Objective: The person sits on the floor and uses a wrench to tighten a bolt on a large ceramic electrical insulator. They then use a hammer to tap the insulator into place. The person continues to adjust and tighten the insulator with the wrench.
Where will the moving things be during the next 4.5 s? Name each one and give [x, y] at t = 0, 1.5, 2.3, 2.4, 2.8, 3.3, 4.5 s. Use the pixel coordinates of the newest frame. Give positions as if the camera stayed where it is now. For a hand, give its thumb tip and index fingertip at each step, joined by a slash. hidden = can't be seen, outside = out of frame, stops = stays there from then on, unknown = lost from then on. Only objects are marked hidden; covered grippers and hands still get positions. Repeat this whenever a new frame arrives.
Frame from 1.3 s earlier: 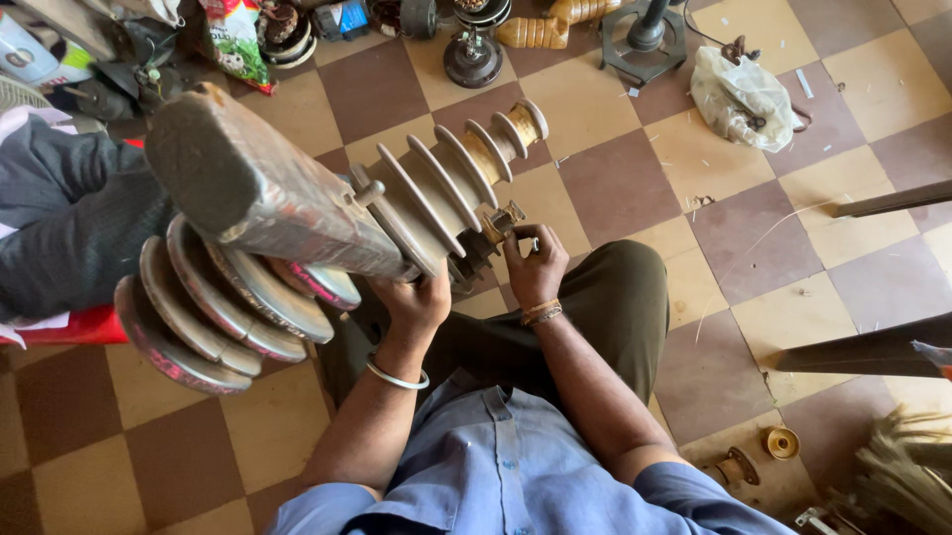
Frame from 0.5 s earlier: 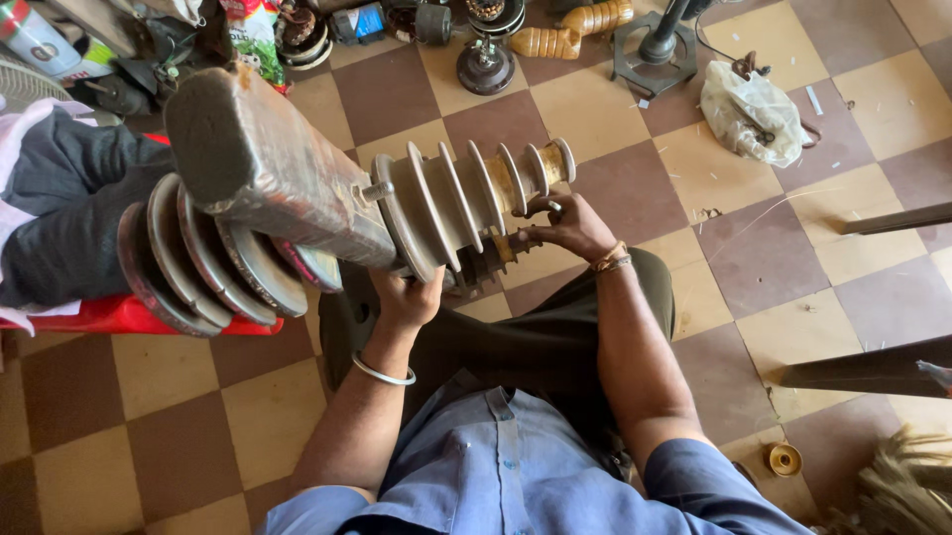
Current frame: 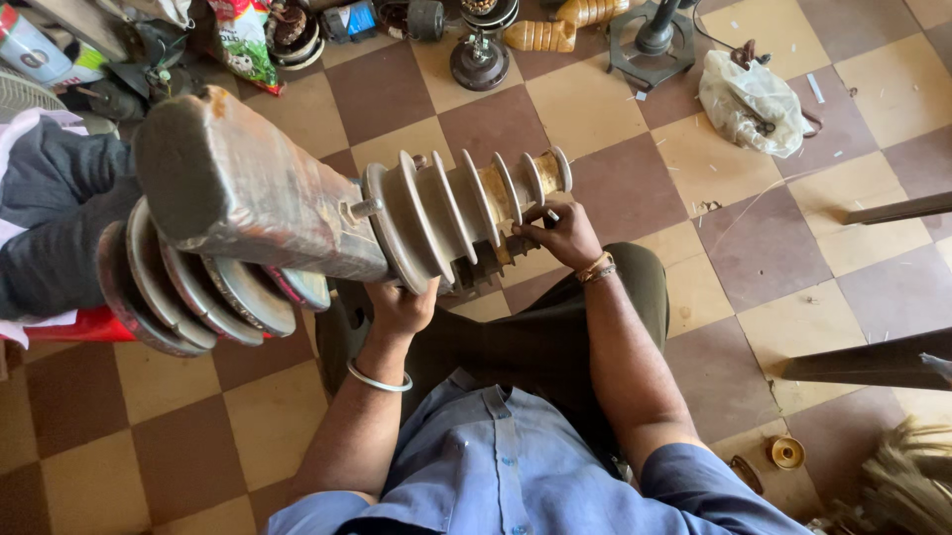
wooden beam with stepped spools (insulator-like winding frame): [357, 245] [300, 193] [284, 197] [283, 195] [297, 187] [315, 187] [276, 197]
left hand: [436, 260]/[425, 243] [370, 215]/[356, 181] [369, 231]/[353, 205] [362, 234]/[343, 200] [370, 229]/[376, 220] [396, 232]/[372, 195] [362, 231]/[325, 200]
right hand: [517, 228]/[521, 225] [499, 271]/[492, 257] [497, 256]/[494, 246] [497, 257]/[494, 249] [501, 254]/[500, 248] [510, 238]/[510, 234] [596, 191]/[605, 189]

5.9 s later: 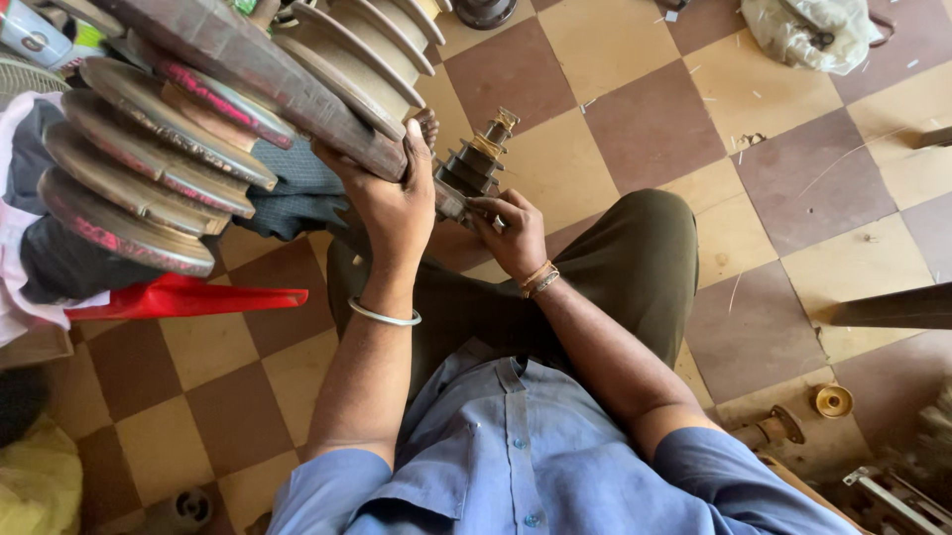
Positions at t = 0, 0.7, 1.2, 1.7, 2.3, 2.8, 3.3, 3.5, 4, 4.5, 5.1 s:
wooden beam with stepped spools (insulator-like winding frame): [320, 111] [268, 134] [280, 132] [280, 133] [273, 136] [268, 138] [263, 144] [262, 147] [267, 148] [276, 134] [298, 182]
steel wrench: [488, 221] [472, 244] [502, 236] [497, 238] [490, 238] hidden hidden hidden [449, 264] [441, 253] [559, 436]
left hand: [417, 132]/[324, 115] [343, 119]/[308, 116] [333, 120]/[258, 117] [341, 120]/[305, 117] [336, 125]/[262, 113] [330, 124]/[291, 116] [330, 132]/[268, 116] [332, 136]/[271, 116] [333, 136]/[299, 128] [372, 141]/[356, 124] [389, 190]/[366, 160]
right hand: [472, 215]/[470, 198] [462, 241]/[466, 233] [450, 221]/[454, 212] [446, 221]/[449, 213] [444, 224]/[448, 215] [442, 218]/[459, 225] [440, 218]/[446, 229] [436, 215]/[431, 252] [434, 222]/[441, 263] [408, 265]/[441, 269] [774, 509]/outside

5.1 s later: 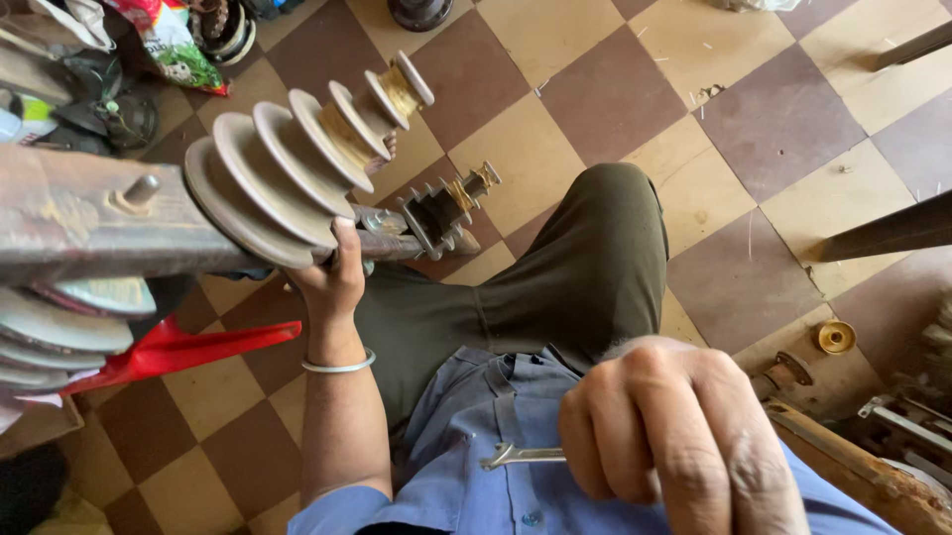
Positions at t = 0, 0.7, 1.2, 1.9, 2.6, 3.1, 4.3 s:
wooden beam with stepped spools (insulator-like winding frame): [245, 230] [274, 239] [279, 232] [279, 224] [282, 225] [251, 220] [272, 161]
steel wrench: [535, 455] [559, 347] [594, 356] stops
left hand: [342, 222]/[312, 195] [361, 235]/[336, 211] [357, 229]/[325, 201] [367, 228]/[351, 207] [369, 227]/[356, 210] [360, 256]/[324, 228] [161, 112]/[60, 17]
right hand: [750, 502]/outside [543, 360]/[549, 340] [763, 471]/outside [812, 430]/[738, 451] [505, 216]/[507, 215] [325, 80]/[359, 82] [344, 30]/[402, 62]

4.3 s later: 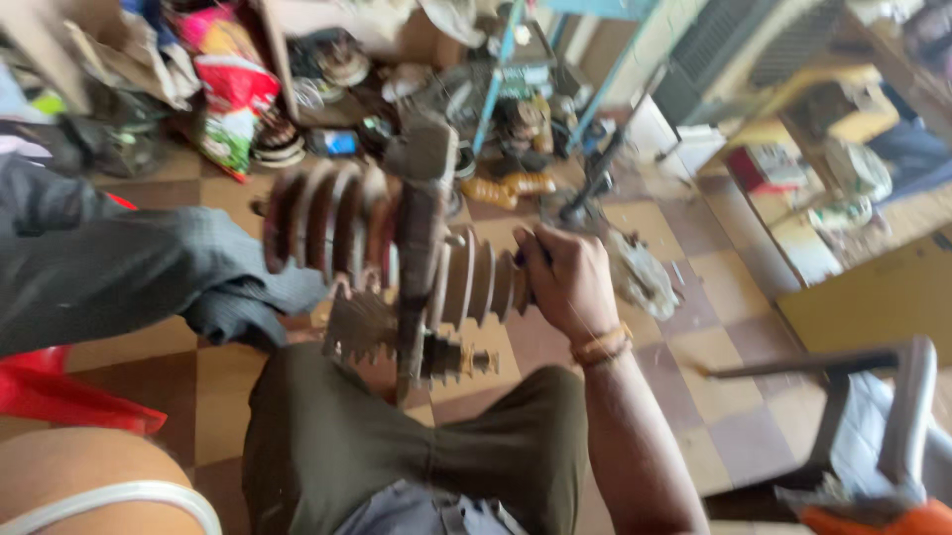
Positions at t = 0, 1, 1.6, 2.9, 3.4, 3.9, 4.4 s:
wooden beam with stepped spools (insulator-like winding frame): [419, 267] [385, 291] [375, 285] [381, 277] [395, 266] [363, 269] [351, 271]
left hand: [516, 241]/[503, 194] [526, 376]/[532, 335] [581, 320]/[598, 279] [532, 266]/[551, 223] [520, 237]/[512, 235] [492, 243]/[484, 240] [491, 253]/[479, 255]
right hand: [520, 231]/[530, 257] [501, 231]/[511, 258] [499, 253]/[509, 252] [489, 224]/[502, 229] [491, 229]/[498, 236] [532, 315]/[522, 321] [472, 379]/[462, 388]

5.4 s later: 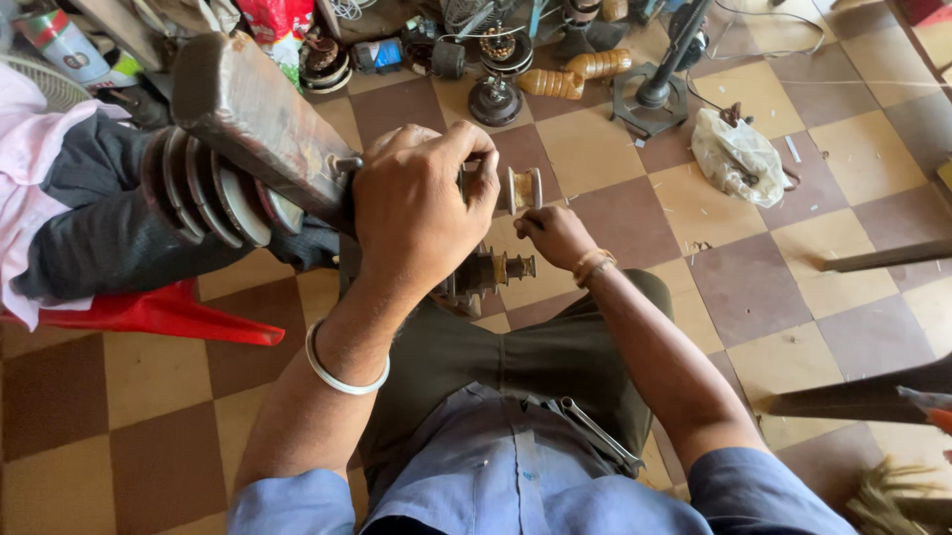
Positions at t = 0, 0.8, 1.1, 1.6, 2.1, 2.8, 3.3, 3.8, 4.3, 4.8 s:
wooden beam with stepped spools (insulator-like winding frame): [335, 193] [329, 195] [329, 203] [338, 199] [332, 199] [345, 200] [341, 197] [337, 193] [398, 195] [390, 200]
thin copper wire: [524, 238] [529, 249] [531, 305] [527, 257] [535, 267] [523, 173] [522, 197] [522, 212] [529, 259] [517, 254]
left hand: [494, 153]/[483, 154] [495, 155]/[480, 155] [489, 160]/[475, 160] [503, 166]/[488, 165] [500, 159]/[489, 159] [521, 188]/[507, 175] [559, 161]/[561, 121] [292, 114]/[285, 110] [369, 108]/[347, 125] [371, 101]/[350, 118]
right hand: [518, 221]/[522, 227] [531, 243]/[537, 252] [531, 297]/[532, 311] [526, 254]/[535, 252] [528, 275]/[535, 272] [564, 188]/[539, 160] [539, 201]/[529, 197] [527, 206]/[521, 213] [533, 247]/[526, 248] [513, 330]/[508, 329]

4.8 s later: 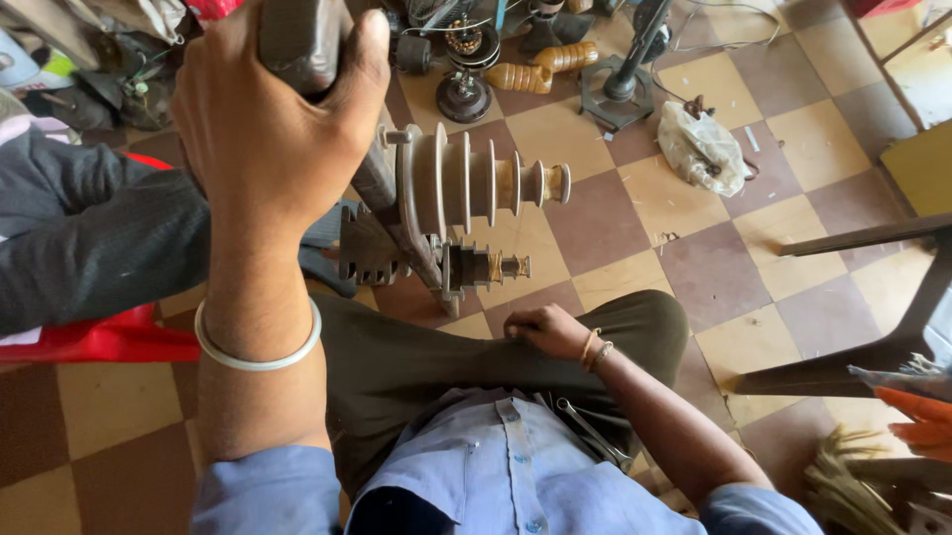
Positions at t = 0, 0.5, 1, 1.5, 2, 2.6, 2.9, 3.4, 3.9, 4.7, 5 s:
wooden beam with stepped spools (insulator-like winding frame): [387, 186] [426, 196] [412, 204] [400, 193] [419, 194] [381, 201] [382, 200] [392, 212] [375, 206] [380, 215] [372, 211]
thin copper wire: [515, 245] [571, 214] [540, 239] [532, 242] [546, 249] [535, 250] [534, 254] [541, 246] [526, 245] [517, 243] [530, 247]
left hand: [358, 48]/[329, 74] [459, 19]/[408, 33] [419, 46]/[377, 60] [391, 28]/[349, 23] [442, 15]/[401, 27] [358, 35]/[313, 19] [366, 18]/[324, 10] [398, 26]/[344, 31] [354, 25]/[311, 13] [365, 48]/[322, 28] [355, 20]/outside
right hand: [514, 329]/[508, 328] [607, 210]/[582, 204] [546, 207]/[551, 188] [528, 316]/[520, 315] [608, 74]/[579, 63] [518, 311]/[508, 304] [576, 328]/[562, 315] [533, 199]/[524, 173] [533, 341]/[530, 335] [509, 254]/[501, 250] [551, 351]/[541, 357]

